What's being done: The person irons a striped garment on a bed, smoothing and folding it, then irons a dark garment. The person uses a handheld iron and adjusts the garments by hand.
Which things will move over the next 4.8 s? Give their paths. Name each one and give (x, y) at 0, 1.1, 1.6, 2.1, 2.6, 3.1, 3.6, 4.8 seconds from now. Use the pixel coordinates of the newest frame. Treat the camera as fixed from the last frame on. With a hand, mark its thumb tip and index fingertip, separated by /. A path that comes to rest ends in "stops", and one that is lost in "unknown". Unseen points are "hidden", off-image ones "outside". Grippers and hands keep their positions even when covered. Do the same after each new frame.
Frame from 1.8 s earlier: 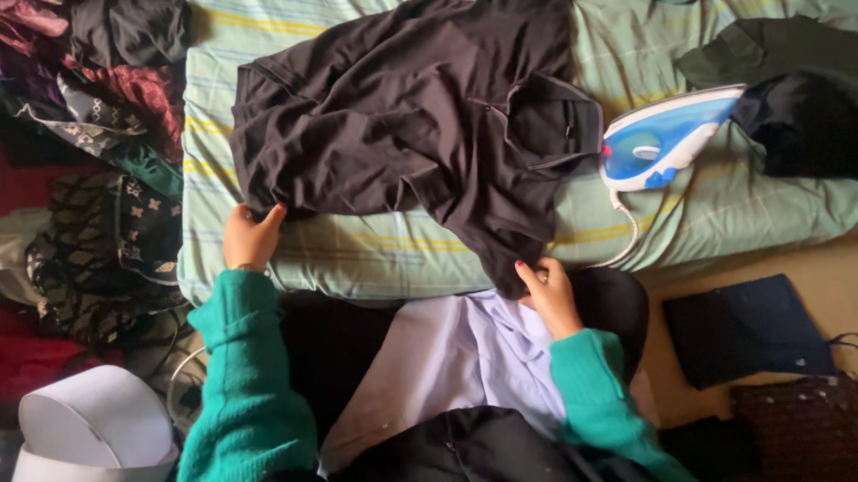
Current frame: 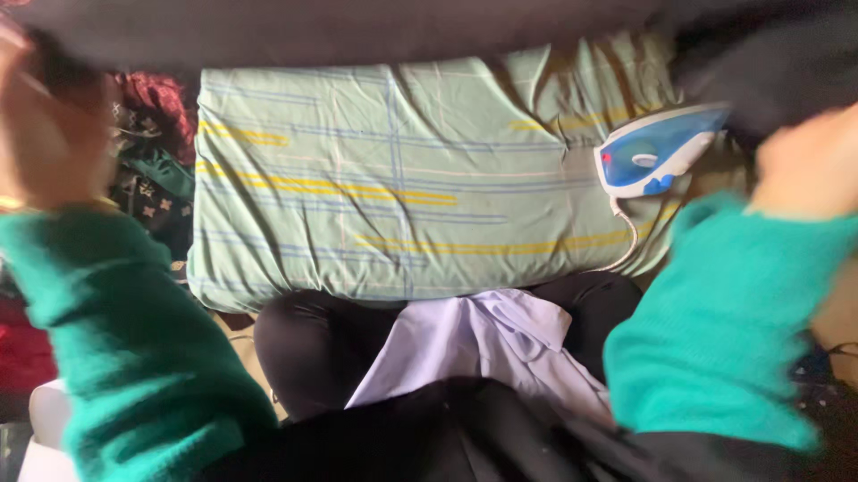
dark brown polo shirt: (402, 27) (377, 137) (362, 122) (361, 109) (355, 114) (352, 105) (356, 112) (381, 120)
left hand: (74, 47)/(84, 34) (178, 226)/(173, 221) (247, 202)/(221, 182) (284, 213)/(254, 182) (284, 214)/(257, 182) (283, 215)/(258, 180) (303, 202)/(254, 171) (200, 200)/(193, 217)

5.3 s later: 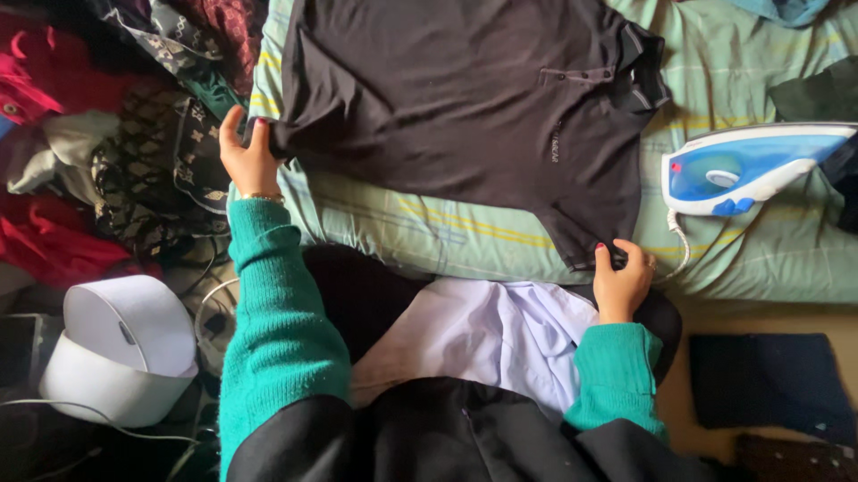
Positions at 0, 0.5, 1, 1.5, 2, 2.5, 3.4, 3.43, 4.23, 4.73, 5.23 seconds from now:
dark brown polo shirt: (456, 96) (469, 92) (474, 87) (503, 148) (487, 192) (451, 162) (458, 246) (462, 250) outside (442, 100) (442, 107)
left hand: (261, 123)/(247, 110) (320, 178)/(282, 126) (290, 162)/(276, 127) (201, 203)/(201, 180) (165, 140)/(184, 146) (285, 192)/(280, 195) (311, 181)/(301, 151) (330, 179)/(323, 147) (196, 16)/outside (288, 189)/(285, 161) (509, 213)/(510, 195)
right hand: (601, 248)/(616, 243) (584, 276)/(601, 249) (611, 271)/(621, 247) (853, 337)/(848, 338) (827, 51)/(821, 37) (601, 200)/(620, 189) (614, 215)/(628, 190) (604, 203)/(622, 175) unknown

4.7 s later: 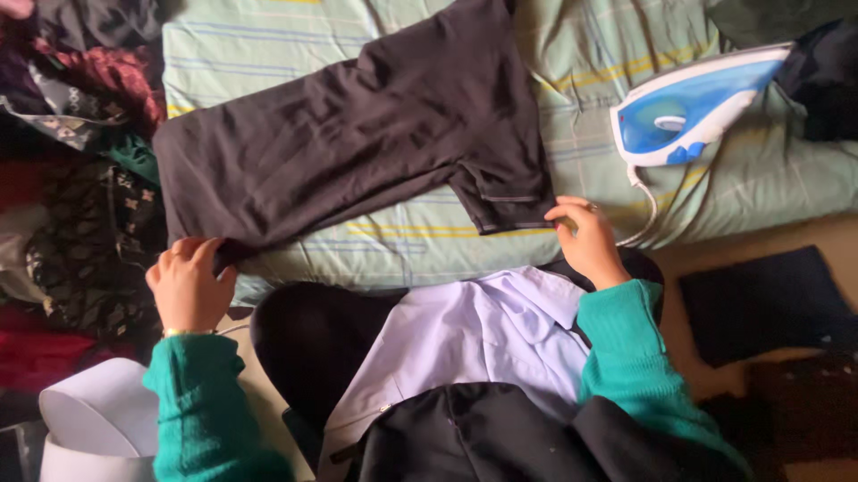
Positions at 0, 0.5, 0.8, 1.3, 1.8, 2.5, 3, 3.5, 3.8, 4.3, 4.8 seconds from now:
dark brown polo shirt: (362, 134) (366, 138) (370, 140) (354, 146) (358, 145) (357, 134) (343, 144) (350, 141) (355, 141) (368, 157) (448, 322)
left hand: (230, 267)/(218, 239) (464, 236)/(461, 218) (505, 199)/(514, 191) (489, 217)/(489, 197) (484, 231)/(481, 224) (296, 241)/(278, 226) (154, 253)/(153, 257) (178, 269)/(171, 259) (170, 258)/(202, 276) (100, 261)/(107, 267) outside
right hand: (560, 217)/(553, 204) (535, 192)/(535, 174) (583, 182)/(575, 165) (553, 210)/(550, 195) (558, 214)/(555, 208) (552, 192)/(552, 180) (548, 188)/(549, 179) (554, 190)/(555, 180) (561, 187)/(556, 182) (604, 169)/(603, 155) outside

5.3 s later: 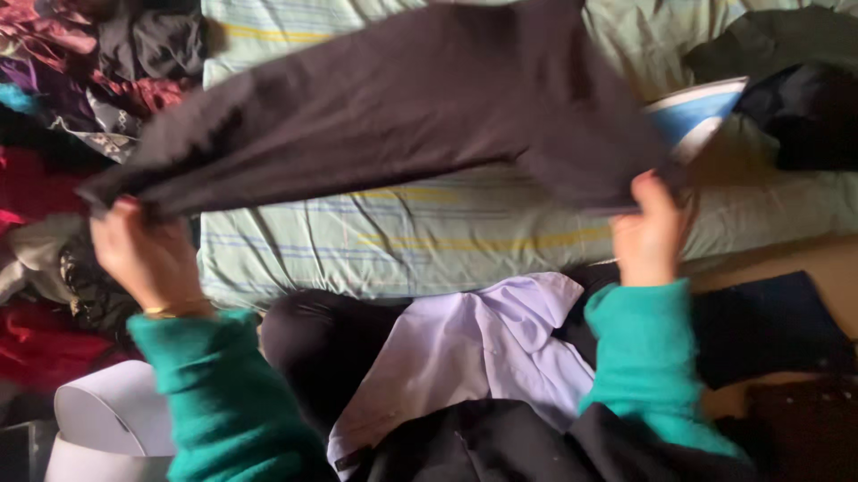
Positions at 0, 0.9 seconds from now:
dark brown polo shirt: (402, 107) (398, 177)
left hand: (126, 210)/(129, 211) (232, 232)/(242, 215)
right hand: (640, 182)/(656, 152) (613, 207)/(593, 190)

